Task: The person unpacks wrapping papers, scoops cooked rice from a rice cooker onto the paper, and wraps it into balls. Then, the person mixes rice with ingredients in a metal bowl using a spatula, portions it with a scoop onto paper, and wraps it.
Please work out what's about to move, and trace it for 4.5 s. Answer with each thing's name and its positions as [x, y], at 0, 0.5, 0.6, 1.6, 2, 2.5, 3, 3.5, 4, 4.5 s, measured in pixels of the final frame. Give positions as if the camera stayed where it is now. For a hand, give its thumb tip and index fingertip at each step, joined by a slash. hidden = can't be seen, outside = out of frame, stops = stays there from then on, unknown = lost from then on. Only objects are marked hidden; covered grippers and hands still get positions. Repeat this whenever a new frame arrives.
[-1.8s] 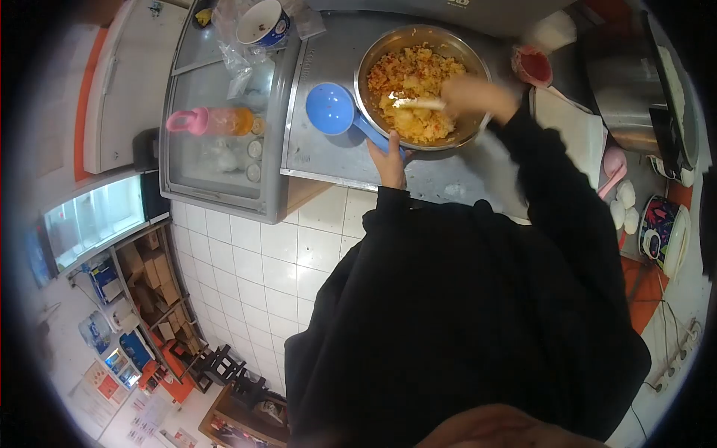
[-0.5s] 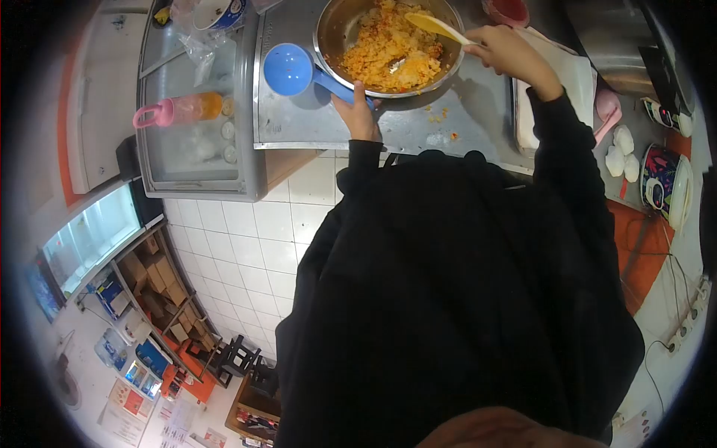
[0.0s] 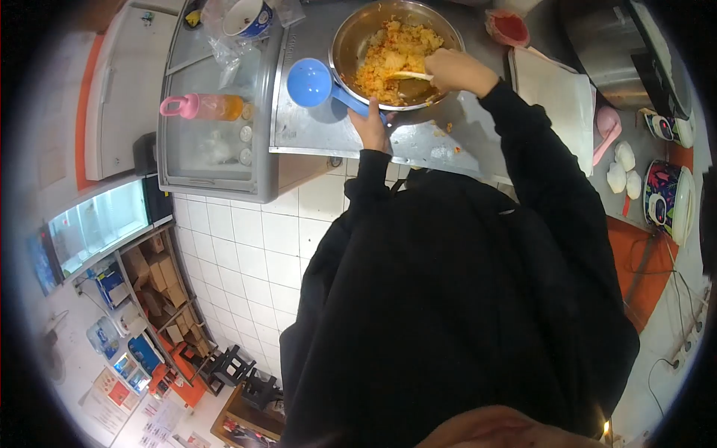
blue plastic scoop: [319, 86] [318, 89] [317, 84] [373, 44] [358, 47] [344, 43] [328, 41] [395, 59] [385, 59] [370, 56]
cream rice spatula: [408, 75] [439, 21] [434, 28] [424, 19] [443, 5] [440, 61] [410, 48] [410, 36] [402, 45] [414, 25]
portion of orange seasoned rice: hidden hidden hidden [415, 19] [360, 42] [344, 35] [327, 34] [399, 49] [388, 51] [374, 44]
left hand: [374, 98]/[360, 94] [372, 98]/[356, 95] [371, 96]/[354, 94] [365, 80]/[361, 91] [363, 82]/[368, 95] [354, 77]/[365, 82] [336, 77]/[346, 83] [393, 87]/[391, 100] [383, 91]/[377, 97] [370, 91]/[372, 104]
right hand: [439, 76]/[440, 72] [455, 26]/[460, 21] [454, 28]/[458, 24] [450, 33]/[461, 37] [467, 21]/[472, 20] [449, 51]/[457, 51] [432, 47]/[443, 57] [439, 73]/[437, 58] [433, 60]/[433, 74] [449, 36]/[455, 47]

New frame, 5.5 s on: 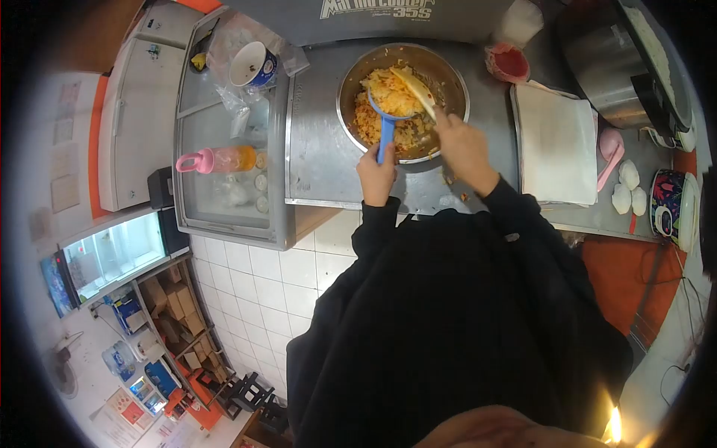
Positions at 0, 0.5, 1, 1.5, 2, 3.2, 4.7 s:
blue plastic scoop: [391, 108] [387, 113] [381, 106] [363, 111] [566, 154] [412, 105] [412, 105]
cream rice spatula: [417, 91] [400, 92] [407, 98] [415, 93] [425, 108] stops
white wrapping paper sheet: [556, 144] [556, 144] [556, 144] [556, 144] [556, 144] [556, 144] [572, 152]
portion of orange seasoned rice: [393, 92] [391, 102] [376, 90] [363, 96] [570, 136] [562, 144] [562, 144]
left hand: [391, 143]/[388, 151] [387, 148]/[380, 151] [387, 141]/[392, 153] [372, 153]/[380, 161] [517, 191]/[515, 186] [535, 212]/[539, 204] [544, 178]/[539, 178]
right hand: [445, 125]/[441, 115] [433, 105]/[436, 121] [441, 118]/[443, 125] [442, 115]/[442, 108] [569, 165]/[567, 168] [558, 179]/[553, 161] [595, 202]/[595, 191]

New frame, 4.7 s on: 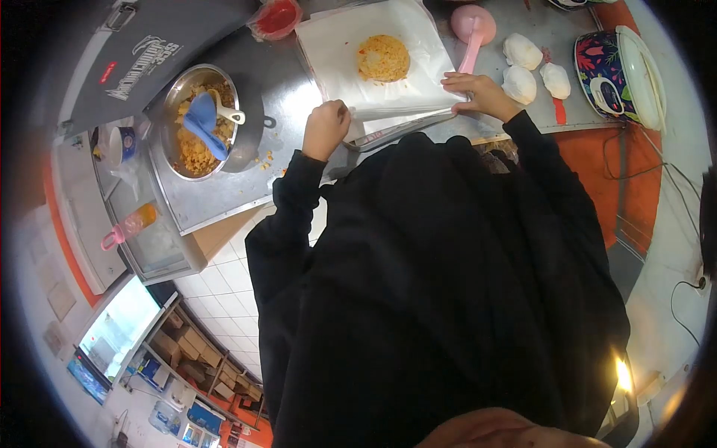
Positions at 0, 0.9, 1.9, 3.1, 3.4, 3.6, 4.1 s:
white wrapping paper sheet: [379, 62] [376, 67] [372, 55] [387, 84] [376, 85] [391, 87] [391, 77]
left hand: [350, 112]/[346, 114] [354, 117]/[347, 115] [331, 77]/[327, 74] [376, 79]/[380, 66] [307, 77]/[311, 68] [366, 83]/[367, 75] [356, 80]/[354, 72]
right hand: [457, 103]/[452, 90] [438, 90]/[439, 86] [437, 53]/[439, 52] [407, 76]/[397, 69] [410, 85]/[398, 78] [409, 84]/[397, 77] [416, 59]/[412, 46]

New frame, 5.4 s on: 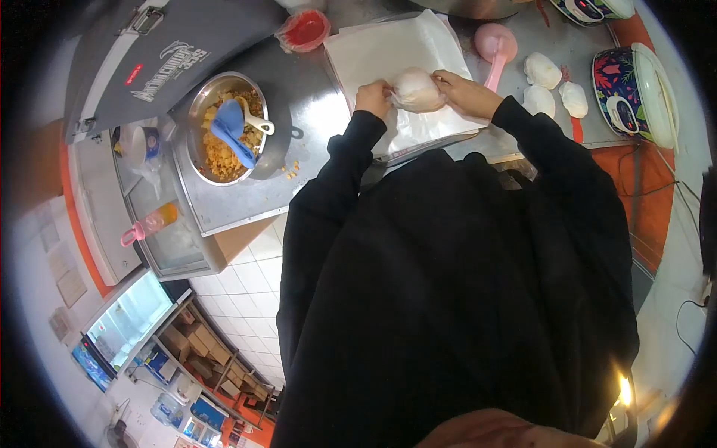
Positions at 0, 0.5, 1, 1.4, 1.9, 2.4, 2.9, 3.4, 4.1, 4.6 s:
blue plastic scoop: [230, 128] [230, 128] [230, 128] [230, 128] [230, 128] [230, 128] [230, 128] [199, 136] [182, 155] [182, 154]
cream rice spatula: [254, 121] [254, 121] [254, 121] [254, 121] [254, 121] [254, 121] [254, 121] [235, 118] [212, 136] [221, 110]
metal mixing bowl: [227, 129] [227, 129] [227, 129] [227, 129] [227, 129] [227, 129] [218, 137] stops
white wrapping paper sheet: [417, 91] [417, 85] [398, 83] [396, 82] [512, 80] [564, 122] [515, 117] [469, 160] hidden hidden
left hand: [390, 94]/[389, 89] [388, 82]/[379, 75] [375, 71]/[373, 62] [396, 71]/[379, 42] [457, 89]/[448, 46] [301, 127]/[304, 114] [262, 137]/[246, 139] [197, 169]/[187, 168] [191, 181]/[192, 175] [190, 182]/[192, 176]
right hand: [447, 93]/[435, 82] [421, 69]/[424, 65] [406, 96]/[394, 81] [424, 74]/[420, 51] [484, 99]/[478, 69] [558, 113]/[564, 111] [506, 88]/[525, 82] [245, 133]/[241, 119] [205, 128]/[206, 124] [214, 110]/[216, 102]

